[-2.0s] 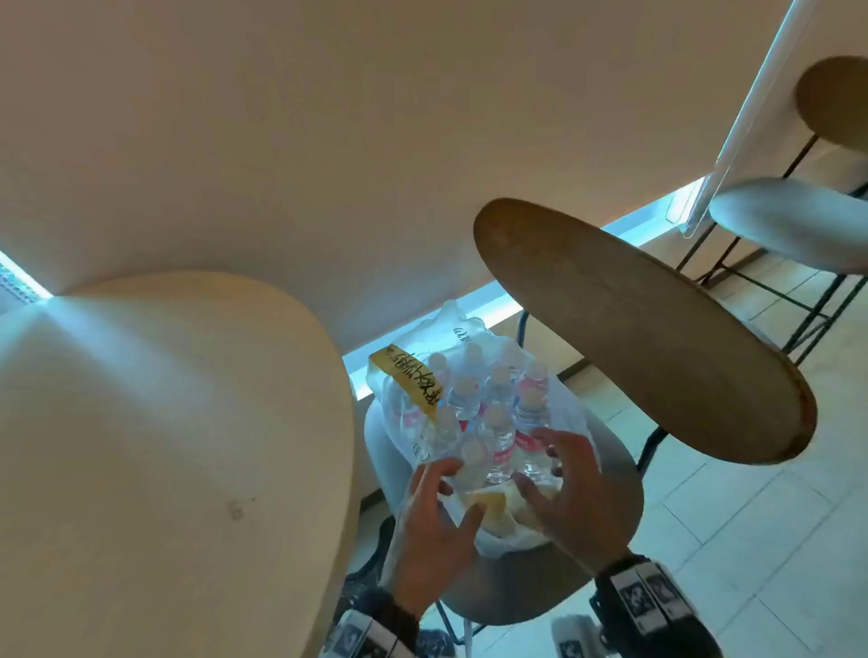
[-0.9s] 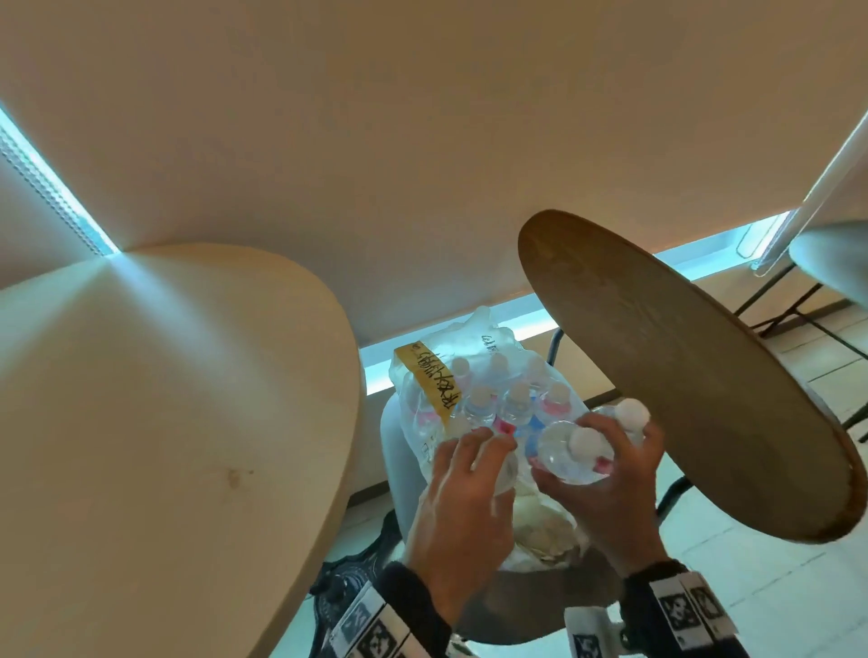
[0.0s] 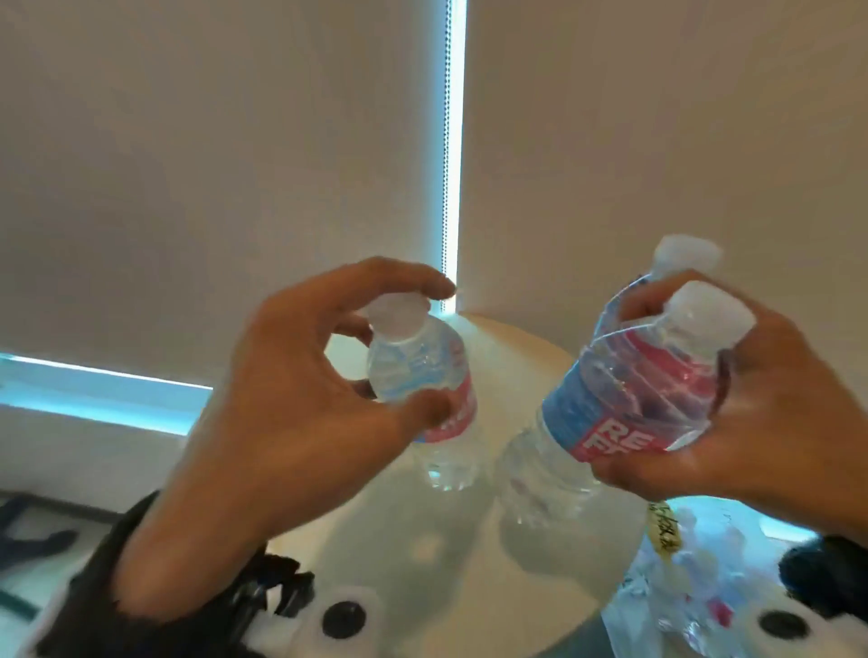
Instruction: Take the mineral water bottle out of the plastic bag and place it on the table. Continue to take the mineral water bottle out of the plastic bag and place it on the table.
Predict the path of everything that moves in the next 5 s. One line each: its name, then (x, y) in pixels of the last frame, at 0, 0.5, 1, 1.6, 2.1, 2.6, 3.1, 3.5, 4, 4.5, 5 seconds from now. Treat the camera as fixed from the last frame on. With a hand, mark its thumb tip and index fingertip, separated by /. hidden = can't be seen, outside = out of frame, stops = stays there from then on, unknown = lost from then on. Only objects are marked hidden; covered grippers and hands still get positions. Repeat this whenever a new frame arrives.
water bottle with pink and blue label: (429, 396) (225, 396) (218, 385) (220, 358) stops
water bottle with pink and blue label: (532, 546) (299, 446) (268, 422) (262, 407) stops
water bottle with pink and blue label: (575, 505) (349, 389) (321, 370) (325, 356) stops
water bottle with pink and blue label: hidden hidden hidden hidden hidden hidden hidden (756, 646) (846, 558) (607, 425) (368, 441)
water bottle with pink and blue label: hidden hidden hidden hidden hidden hidden hidden outside outside (760, 385) (446, 399)
left hand: (467, 421)/(472, 311) (250, 383)/(261, 298) (243, 375)/(252, 290) (224, 377)/(192, 248) outside/(505, 559) outside/(807, 640) (763, 649)/(757, 572) outside/(797, 636) outside (738, 461)/(658, 293) (440, 429)/(364, 316)

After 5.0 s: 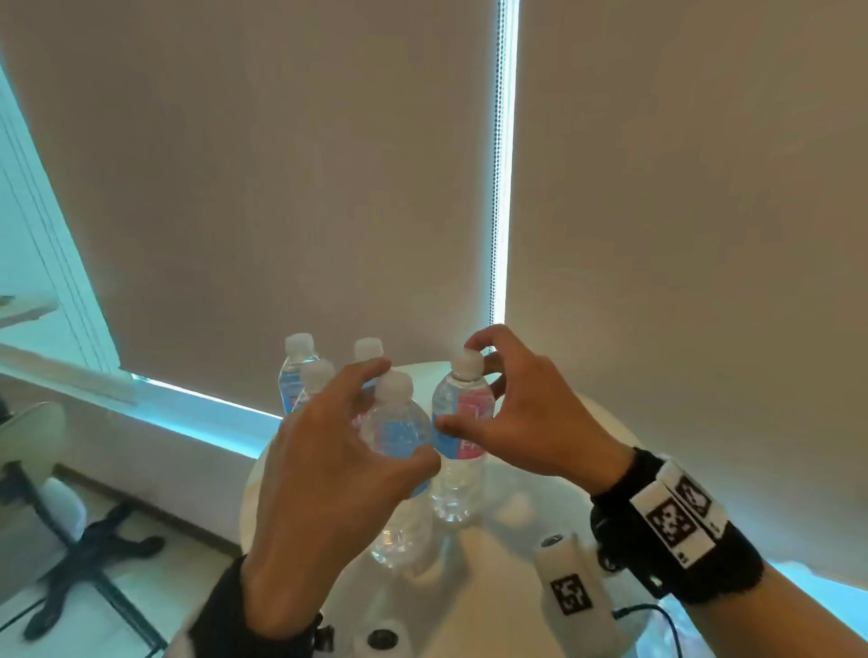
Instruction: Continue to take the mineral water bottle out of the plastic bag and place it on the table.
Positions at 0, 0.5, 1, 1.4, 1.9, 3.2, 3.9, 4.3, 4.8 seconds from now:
water bottle with pink and blue label: (399, 468) (380, 468) (374, 463) stops
water bottle with pink and blue label: (461, 437) (430, 428) (424, 388) stops
water bottle with pink and blue label: hidden hidden hidden hidden hidden outside (563, 491) (479, 458) (467, 469)
water bottle with pink and blue label: hidden hidden hidden hidden hidden outside (637, 443) (523, 441) (505, 435)
left hand: (449, 459)/(398, 362) (426, 453)/(368, 375) (438, 433)/(372, 378) outside outside/(738, 651) outside (605, 441)/(567, 386) (533, 429)/(490, 378) (517, 428)/(458, 366)
right hand: (440, 426)/(465, 359) (397, 420)/(425, 353) (492, 422)/(516, 369) outside outside outside (598, 427)/(635, 359) (488, 427)/(513, 364) (478, 420)/(495, 363)

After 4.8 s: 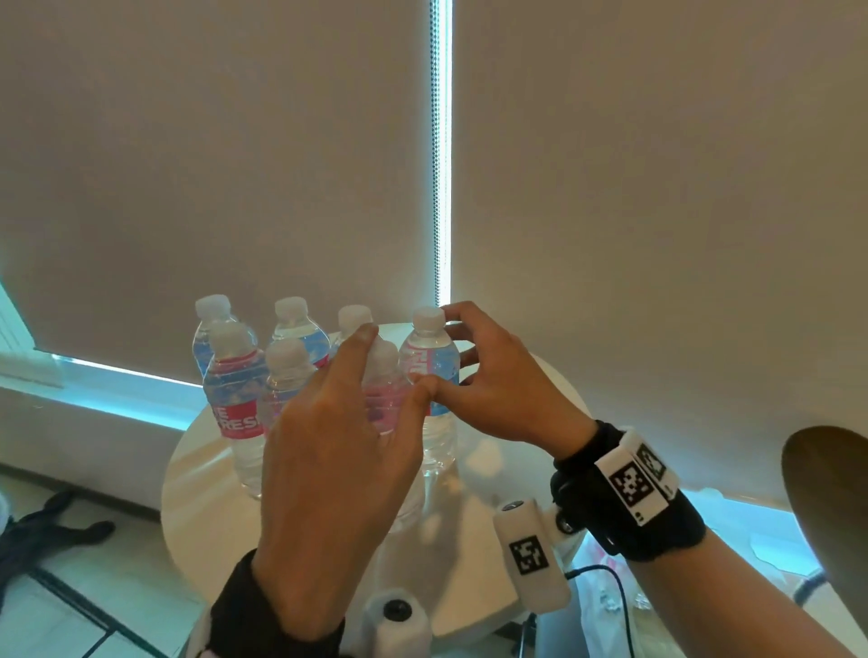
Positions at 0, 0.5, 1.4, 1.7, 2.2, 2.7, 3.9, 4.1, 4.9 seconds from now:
water bottle with pink and blue label: (389, 427) (380, 410) stops
water bottle with pink and blue label: (431, 391) (433, 366) stops
water bottle with pink and blue label: hidden hidden (720, 586) (716, 593) (703, 630) (708, 646) (479, 441) (474, 426) (470, 443)
water bottle with pink and blue label: hidden hidden (763, 616) (770, 627) outside outside (527, 395) (517, 389) (517, 384)
left hand: (442, 383)/(381, 322) (565, 437)/(555, 422) (742, 633)/(717, 578) (731, 622)/(706, 590) outside/(719, 612) outside/(731, 612) (554, 422)/(502, 356) (547, 396)/(484, 344) (571, 418)/(538, 359)
right hand: (410, 378)/(428, 319) (625, 419)/(639, 383) (745, 636)/(781, 611) (736, 624)/(782, 608) (721, 656)/(766, 634) outside/(846, 651) (515, 358)/(515, 343) (501, 351)/(501, 330) (648, 364)/(630, 355)

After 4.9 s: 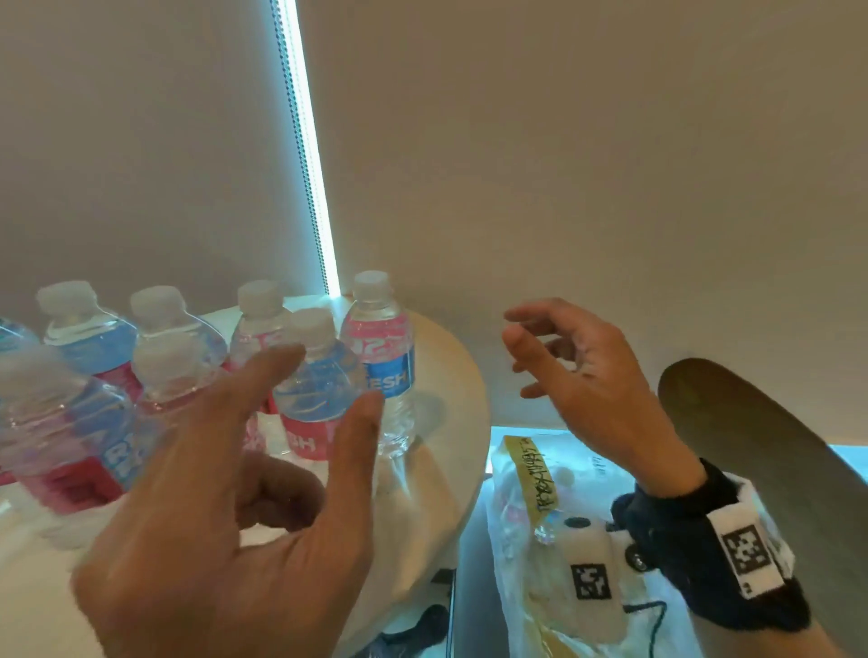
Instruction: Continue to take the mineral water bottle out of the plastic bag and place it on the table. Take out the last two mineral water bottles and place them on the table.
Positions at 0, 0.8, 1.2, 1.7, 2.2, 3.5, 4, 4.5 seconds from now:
water bottle with pink and blue label: hidden hidden hidden (537, 518) (553, 532) hidden hidden (114, 204)
water bottle with pink and blue label: (554, 510) (554, 510) (554, 510) (567, 526) (591, 560) hidden hidden (248, 218)
left hand: (387, 420)/(350, 345) (563, 566)/(539, 510) (553, 534)/(526, 478) (551, 538)/(530, 487) (565, 563)/(572, 519) unknown
right hand: (514, 327)/(504, 316) (566, 552)/(572, 521) (556, 521)/(585, 459) (555, 529)/(573, 493) (579, 570)/(598, 533) unknown

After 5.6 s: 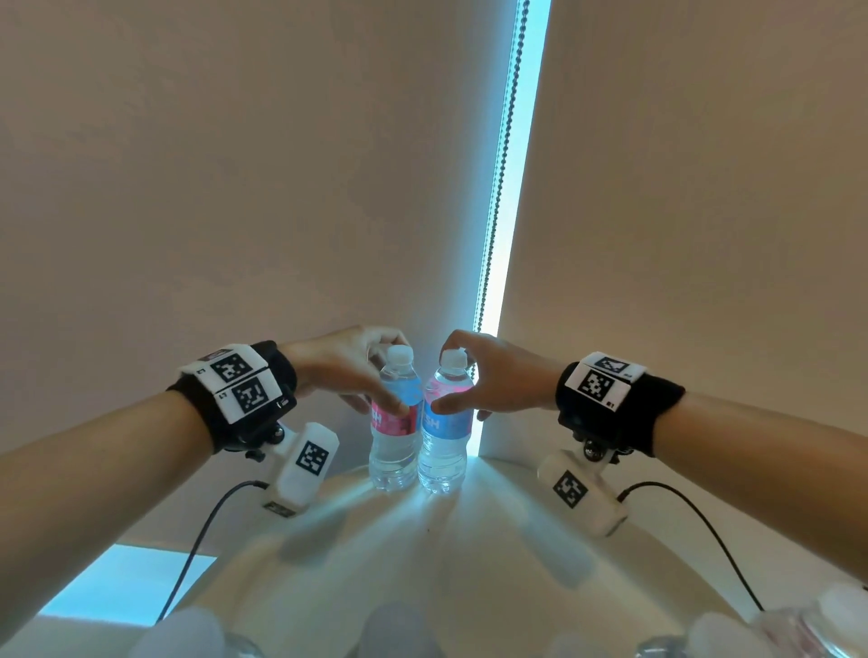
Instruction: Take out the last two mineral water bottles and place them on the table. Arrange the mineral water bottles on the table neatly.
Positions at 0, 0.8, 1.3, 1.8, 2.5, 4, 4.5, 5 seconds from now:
water bottle with pink and blue label: (187, 644) (187, 644) (187, 644) outside (466, 438) (546, 483) stops
water bottle with pink and blue label: (397, 640) (397, 640) (397, 640) (397, 640) (397, 640) (397, 640) (397, 640) outside
water bottle with pink and blue label: (821, 635) (821, 635) (821, 635) outside (614, 453) (572, 447) (733, 596) (733, 596)
water bottle with pink and blue label: (396, 418) (433, 452) stops
water bottle with pink and blue label: (448, 421) (491, 463) stops
left hand: (402, 415)/(407, 376) (243, 414)/(270, 330) unknown
right hand: (434, 406)/(442, 363) (719, 342)/(708, 335) unknown

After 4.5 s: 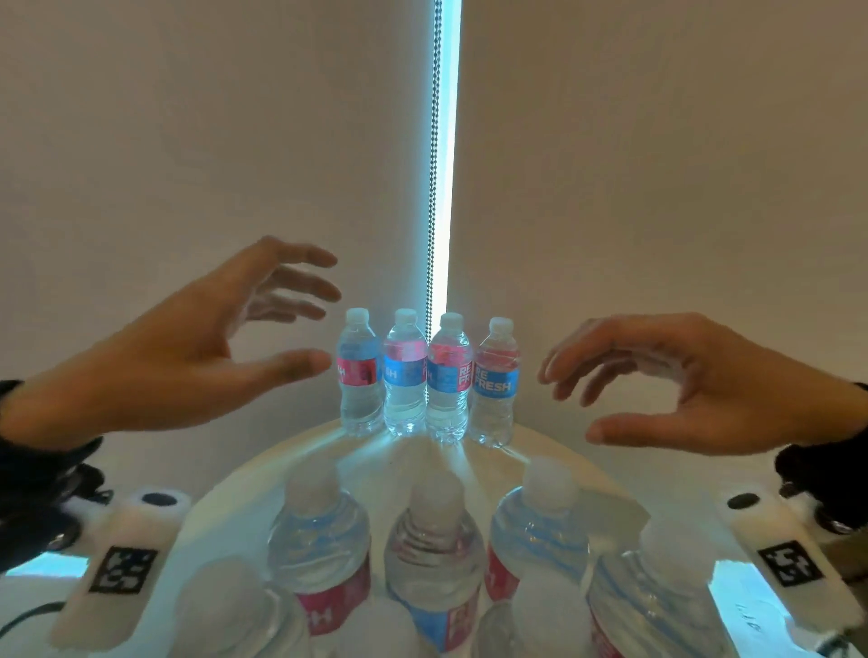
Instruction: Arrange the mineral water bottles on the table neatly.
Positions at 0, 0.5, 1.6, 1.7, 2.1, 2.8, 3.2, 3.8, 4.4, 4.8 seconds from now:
water bottle with pink and blue label: (237, 624) (237, 624) (237, 624) (237, 624) (237, 624) (237, 624) (237, 624) (237, 624) (325, 523) (431, 417)
water bottle with pink and blue label: (320, 570) (330, 565) (336, 413) (339, 407) (349, 404) stops
water bottle with pink and blue label: (435, 583) (435, 583) (435, 583) (435, 583) (435, 583) (435, 583) (435, 583) (435, 583) (457, 538) (497, 407)
water bottle with pink and blue label: (537, 549) (534, 545) (414, 391) (407, 390) (400, 401) (402, 400) (401, 408) stops
left hand: (334, 365)/(339, 268) (307, 524)/(355, 468) (349, 347)/(345, 340) (350, 343)/(346, 338) (361, 346)/(356, 341) (365, 356)/(351, 333) (294, 350)/(289, 316) outside/(286, 545) (337, 463)/(339, 432) (463, 356)/(441, 352)
right hand: (589, 430)/(553, 375) (563, 519)/(498, 474) (410, 333)/(414, 330) (398, 334)/(406, 330) (386, 349)/(399, 343) (388, 352)/(401, 331) (442, 328)/(434, 300) (466, 523)/(378, 485) (476, 471)/(425, 453) (513, 355)/(498, 342)

